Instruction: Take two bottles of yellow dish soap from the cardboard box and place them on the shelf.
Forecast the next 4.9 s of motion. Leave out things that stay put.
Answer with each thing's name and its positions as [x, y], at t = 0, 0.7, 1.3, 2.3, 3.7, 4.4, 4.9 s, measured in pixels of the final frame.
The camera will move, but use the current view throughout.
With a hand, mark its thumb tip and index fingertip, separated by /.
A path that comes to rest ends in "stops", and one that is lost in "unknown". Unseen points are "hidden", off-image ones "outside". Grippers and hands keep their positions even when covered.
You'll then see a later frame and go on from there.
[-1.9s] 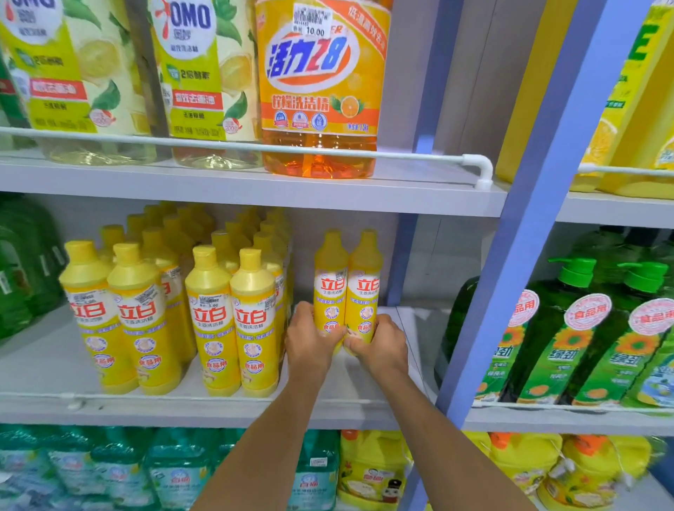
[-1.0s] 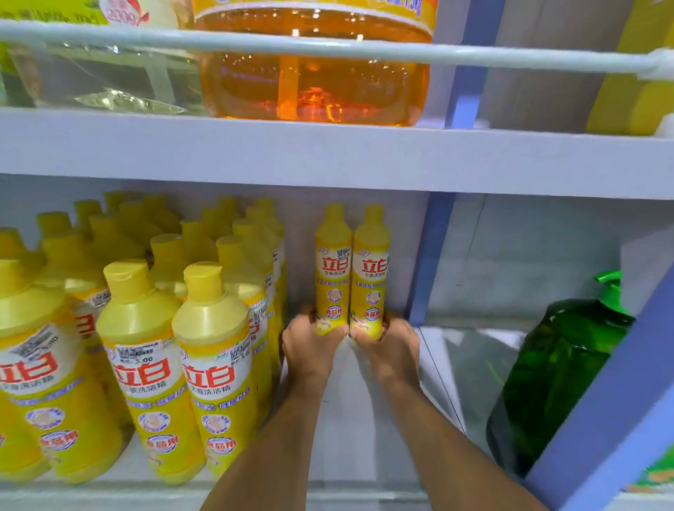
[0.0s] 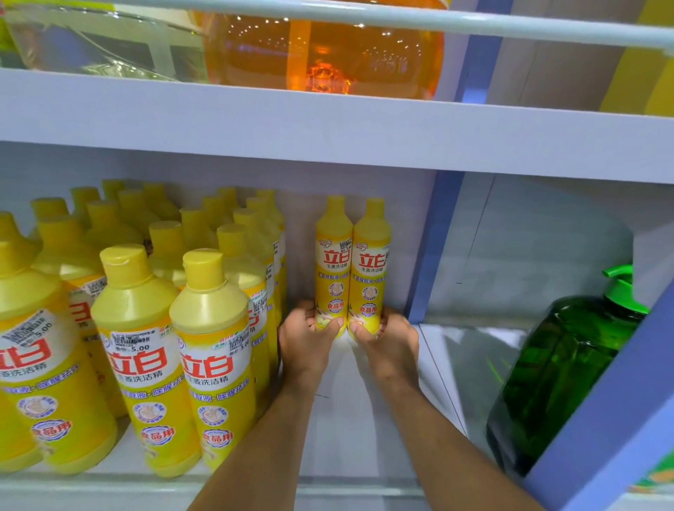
yellow dish soap bottle: [333, 266] [333, 267] [334, 249] stops
yellow dish soap bottle: [370, 268] [369, 269] [371, 251] stops
left hand: [344, 317]/[330, 313] [343, 320]/[327, 310] [350, 364]/[329, 344] outside outside outside outside
right hand: [351, 320]/[372, 317] [352, 320]/[377, 317] [357, 360]/[371, 337] outside outside outside outside

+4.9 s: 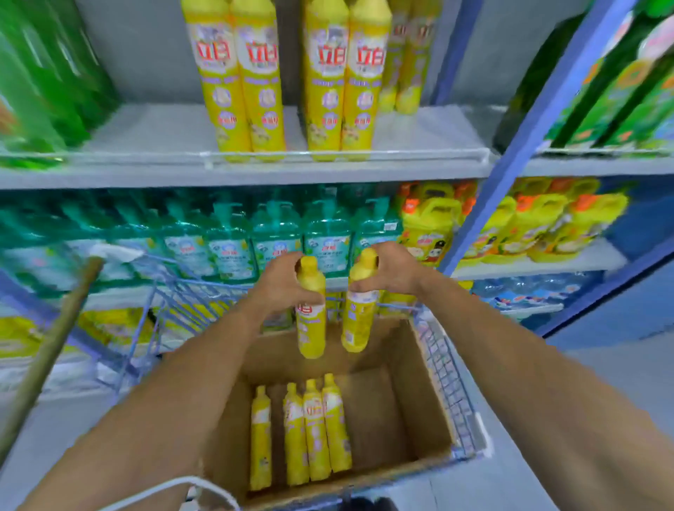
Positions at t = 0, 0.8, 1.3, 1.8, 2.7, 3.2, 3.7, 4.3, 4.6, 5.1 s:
yellow dish soap bottle: [311, 309] outside [493, 32] [463, 45] [454, 48] [445, 55] [434, 61] [418, 47] [406, 43] [404, 45]
yellow dish soap bottle: [360, 301] [550, 23] [528, 34] [496, 46] [481, 53] [475, 55] [456, 69] [439, 62] [429, 53] [427, 54]
left hand: [327, 302]/[309, 272] [475, 5]/outside [461, 42]/[448, 23] [443, 83]/[423, 59] [444, 92]/[417, 68] [437, 105]/[409, 77] [429, 120]/[405, 97] [413, 113]/[394, 97] [405, 108]/[384, 95] [405, 103]/[386, 94]
right hand: [352, 291]/[369, 281] outside [478, 25]/[494, 13] [460, 53]/[475, 31] [457, 72]/[467, 52] [465, 68]/[461, 50] [428, 123]/[439, 103] [413, 116]/[428, 109] [405, 105]/[422, 103] [405, 101]/[419, 98]

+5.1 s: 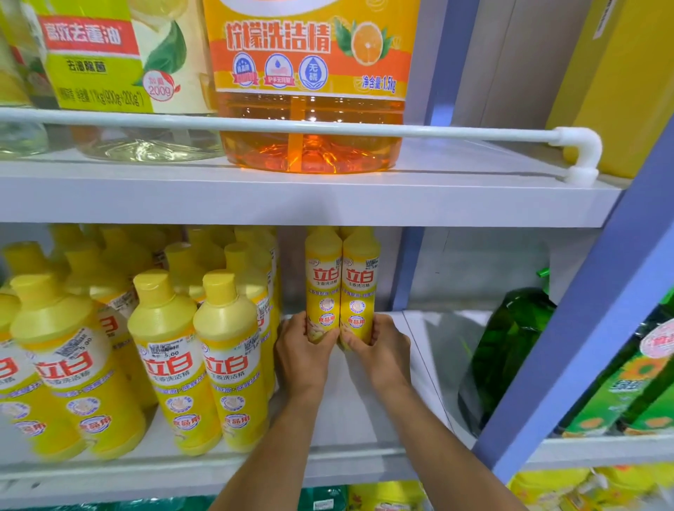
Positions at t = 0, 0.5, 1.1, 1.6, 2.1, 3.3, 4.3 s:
yellow dish soap bottle: [323, 282] [323, 281] [324, 283] [321, 262] stops
yellow dish soap bottle: [359, 284] [359, 283] [358, 284] [359, 266] stops
left hand: [341, 329]/[318, 317] [337, 329]/[316, 315] [341, 333]/[317, 315] [356, 430]/[328, 373] outside outside outside
right hand: [338, 330]/[361, 319] [338, 331]/[361, 319] [335, 333]/[356, 321] [358, 393]/[374, 351] outside outside outside

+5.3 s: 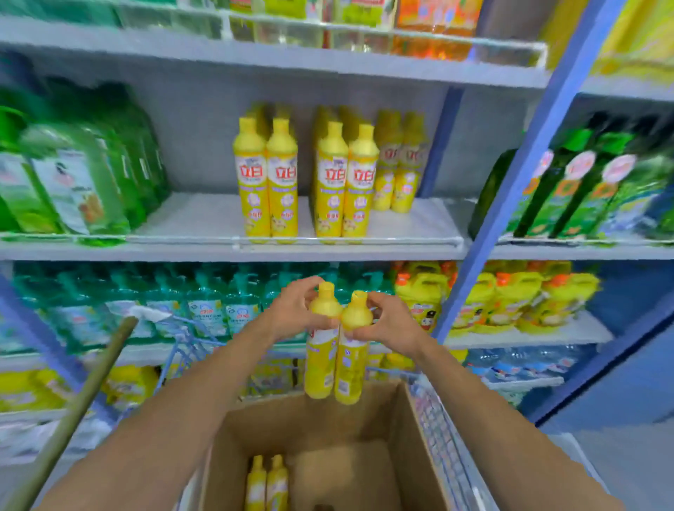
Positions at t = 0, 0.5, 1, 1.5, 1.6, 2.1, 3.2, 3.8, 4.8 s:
yellow dish soap bottle: [322, 341] [406, 210] [425, 178] [413, 184] [412, 183] [418, 182] [409, 184] [399, 181] [395, 170]
yellow dish soap bottle: [353, 348] [433, 215] [450, 179] [447, 179] [446, 179] [445, 181] [435, 184] [424, 182] [418, 170]
left hand: [329, 330]/[325, 303] [425, 181]/[402, 165] [439, 161]/[420, 145] [415, 202]/[403, 179] [415, 204]/[402, 181] [424, 202]/[404, 181] [413, 212]/[397, 197] [403, 222]/[389, 206] [399, 201]/[381, 191]
right hand: [347, 336]/[358, 315] [425, 191]/[431, 170] [436, 163]/[441, 143] [429, 173]/[442, 159] [428, 175]/[443, 163] [445, 178]/[444, 166] [416, 214]/[425, 199] [405, 218]/[420, 210] [403, 203]/[413, 197]

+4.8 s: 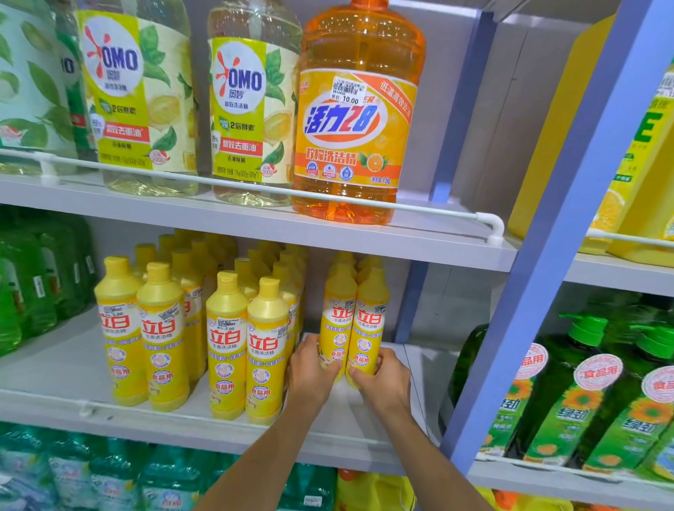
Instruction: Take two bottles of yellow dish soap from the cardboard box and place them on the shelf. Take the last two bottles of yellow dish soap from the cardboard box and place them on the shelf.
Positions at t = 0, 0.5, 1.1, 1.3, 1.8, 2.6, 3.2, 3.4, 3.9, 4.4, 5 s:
left hand: [345, 360]/[325, 340] [345, 360]/[325, 342] [347, 393]/[330, 368] [338, 440]/[325, 397] outside outside outside outside outside outside [202, 460]/[209, 384]
right hand: [347, 365]/[367, 355] [346, 364]/[367, 353] [356, 385]/[377, 370] [349, 420]/[376, 387] outside outside outside outside outside outside [228, 485]/[266, 420]

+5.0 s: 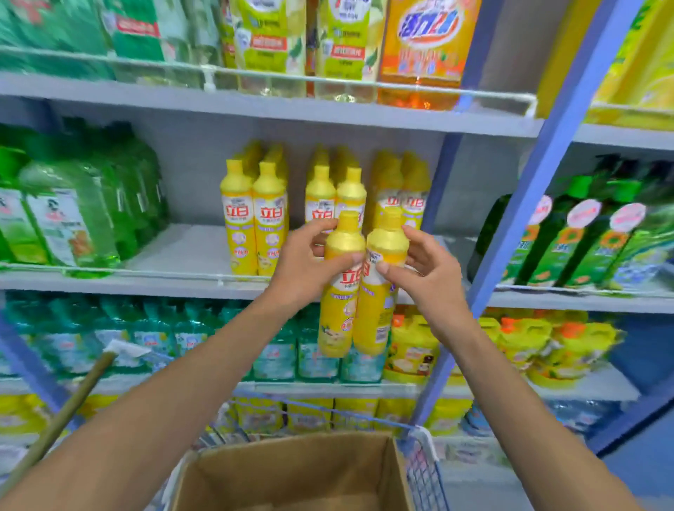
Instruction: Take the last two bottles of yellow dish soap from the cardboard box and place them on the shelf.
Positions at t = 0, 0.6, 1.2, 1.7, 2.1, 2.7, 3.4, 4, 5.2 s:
yellow dish soap bottle: [341, 287] [414, 217] [412, 223] [410, 224] [407, 224] [403, 219] [399, 213] [400, 211] [393, 220]
yellow dish soap bottle: [379, 282] [444, 217] [446, 221] [439, 223] [434, 225] [424, 224] [420, 218] [420, 215] [421, 222]
left hand: [361, 258]/[342, 229] [422, 196]/[406, 174] [418, 220]/[399, 199] [413, 232]/[397, 210] [410, 243]/[394, 226] [404, 246]/[390, 230] [400, 240]/[383, 225] [398, 241]/[383, 233] [311, 325]/[296, 280]
right hand: [378, 270]/[397, 233] [436, 209]/[447, 182] [431, 215]/[444, 192] [434, 216]/[437, 200] [413, 245]/[427, 220] [406, 255]/[420, 239] [403, 246]/[415, 233] [405, 246]/[414, 234] [341, 322]/[365, 270]

